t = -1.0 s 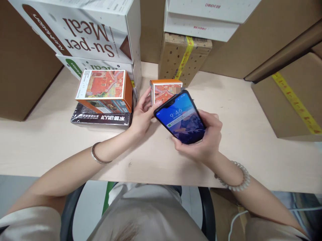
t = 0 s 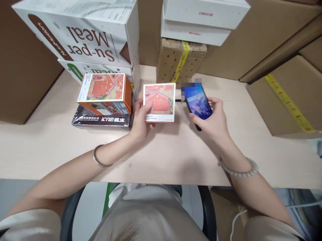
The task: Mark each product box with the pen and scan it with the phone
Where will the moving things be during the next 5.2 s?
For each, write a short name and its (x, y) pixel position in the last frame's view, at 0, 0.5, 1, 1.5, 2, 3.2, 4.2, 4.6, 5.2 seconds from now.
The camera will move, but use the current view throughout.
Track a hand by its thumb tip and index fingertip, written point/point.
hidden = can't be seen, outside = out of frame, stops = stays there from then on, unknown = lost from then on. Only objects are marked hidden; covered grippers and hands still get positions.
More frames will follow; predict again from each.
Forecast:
black smartphone: (197, 103) (169, 128) (171, 131) (171, 131) (171, 131) (171, 131) (164, 128) (177, 114) hidden
small orange box with picture: (159, 103) (156, 102) (175, 110) (199, 92) hidden (201, 74) stops
larger orange box with picture: (105, 93) (105, 93) (105, 93) (105, 93) (105, 93) (129, 101) (150, 97) (156, 100) (174, 110)
left hand: (150, 99)/(150, 101) (147, 100)/(155, 103) (170, 117)/(157, 97) (162, 113)/(157, 99) (152, 107)/(154, 106) (165, 117)/(163, 108) (151, 100)/(146, 98) (154, 104)/(151, 99) (151, 101)/(165, 104)
right hand: (188, 116)/(203, 100) (174, 137)/(172, 120) (163, 130)/(196, 95) (188, 107)/(208, 93) unknown

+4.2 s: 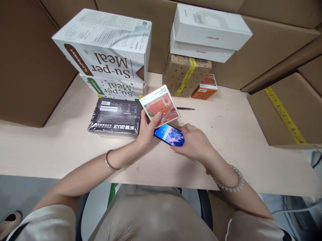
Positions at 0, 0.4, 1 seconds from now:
black smartphone: (169, 135) (181, 121) hidden
larger orange box with picture: (159, 107) (164, 110) (181, 121)
left hand: (160, 111)/(154, 107) (163, 115)/(159, 108) (161, 114)/(172, 114)
right hand: (173, 145)/(175, 130) (177, 130)/(183, 120) (165, 136)/(179, 102)

